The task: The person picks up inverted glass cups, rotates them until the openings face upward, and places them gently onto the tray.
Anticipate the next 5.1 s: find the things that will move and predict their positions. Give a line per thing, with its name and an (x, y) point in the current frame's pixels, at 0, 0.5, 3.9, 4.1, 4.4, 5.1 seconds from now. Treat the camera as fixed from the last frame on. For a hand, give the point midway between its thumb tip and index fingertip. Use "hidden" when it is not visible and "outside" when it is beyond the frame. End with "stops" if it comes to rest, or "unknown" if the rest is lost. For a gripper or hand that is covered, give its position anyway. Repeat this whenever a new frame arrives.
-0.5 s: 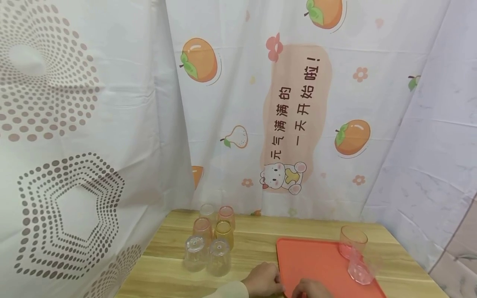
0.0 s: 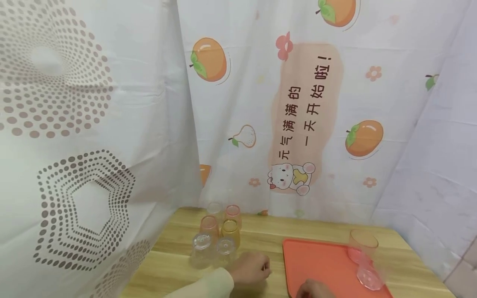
clear ribbed glass cup: (225, 252) hidden (235, 255) (243, 258) (248, 256) (263, 256)
left hand: (267, 279) (248, 256) (241, 253) (244, 254) (247, 251) (255, 252)

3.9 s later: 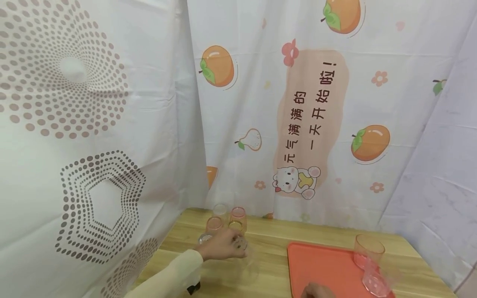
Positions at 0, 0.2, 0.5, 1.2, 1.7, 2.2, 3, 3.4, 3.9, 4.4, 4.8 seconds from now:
clear ribbed glass cup: (240, 255) (247, 258) (253, 256) (268, 256) (273, 262) (275, 264) (287, 266) (294, 262) (302, 262) (309, 263) (317, 265)
left hand: (246, 253) (249, 254) (252, 251) (260, 253) (267, 257) (267, 259) (270, 261) (272, 284) (279, 295) (281, 294) (286, 296)

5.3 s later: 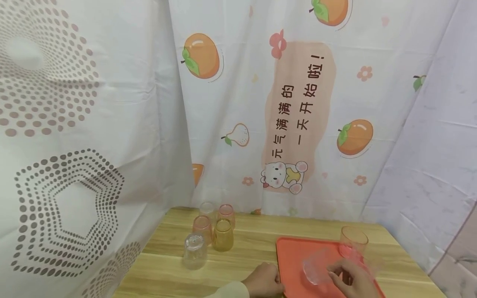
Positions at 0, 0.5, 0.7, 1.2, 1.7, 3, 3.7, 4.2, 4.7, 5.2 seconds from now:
clear ribbed glass cup: (318, 267) (336, 276) (341, 278) (350, 282) (353, 282) stops
right hand: (329, 276) (344, 285) (348, 287) (353, 291) (355, 293) (363, 297) (353, 288) (339, 288) (317, 296) outside

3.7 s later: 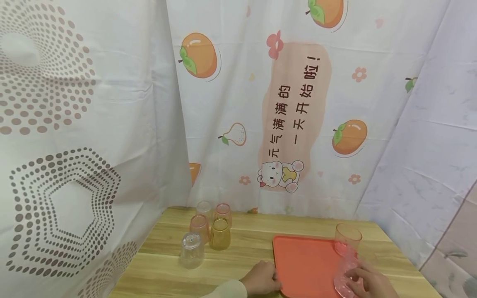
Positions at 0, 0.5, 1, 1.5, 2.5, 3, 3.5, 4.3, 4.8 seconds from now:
left hand: (273, 290) (273, 290) (274, 291) (272, 291) (246, 266) (224, 249) (204, 241) (194, 242) (195, 245)
right hand: (348, 284) (335, 285) (313, 293) outside outside stops

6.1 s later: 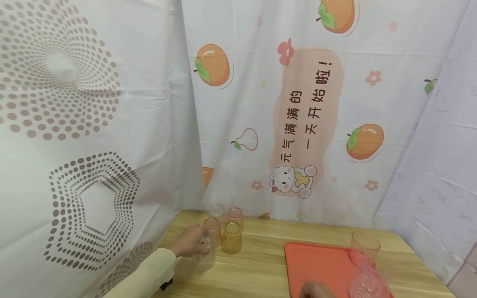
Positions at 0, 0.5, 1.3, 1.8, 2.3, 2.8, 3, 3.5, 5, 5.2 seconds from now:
clear glass cup: (204, 252) (205, 256) (214, 261) (220, 262) (226, 264) (230, 265) (231, 264) (236, 258) (257, 262) (259, 263)
left hand: (206, 248) (206, 249) (212, 252) (216, 255) (221, 256) (224, 256) (225, 253) (228, 251) (244, 257) (246, 258)

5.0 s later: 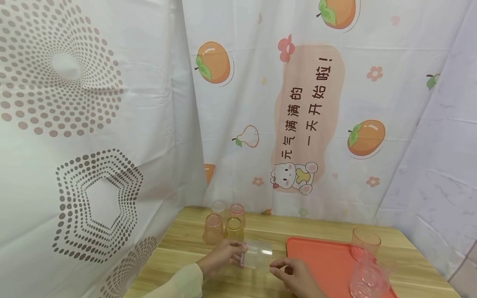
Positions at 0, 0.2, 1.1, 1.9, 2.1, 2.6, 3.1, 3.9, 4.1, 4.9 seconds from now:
clear glass cup: (256, 256) (259, 257) (264, 257) (282, 250) (287, 248) (302, 248) (312, 247) (327, 249) (330, 251) (341, 254)
left hand: (245, 252) (247, 253) (250, 259) (263, 279) (266, 282) (278, 288) (284, 292) stops
right hand: (270, 273) (269, 271) (276, 265) (293, 258) (298, 257) (313, 256) (322, 255) (336, 258) (340, 260) (348, 262)

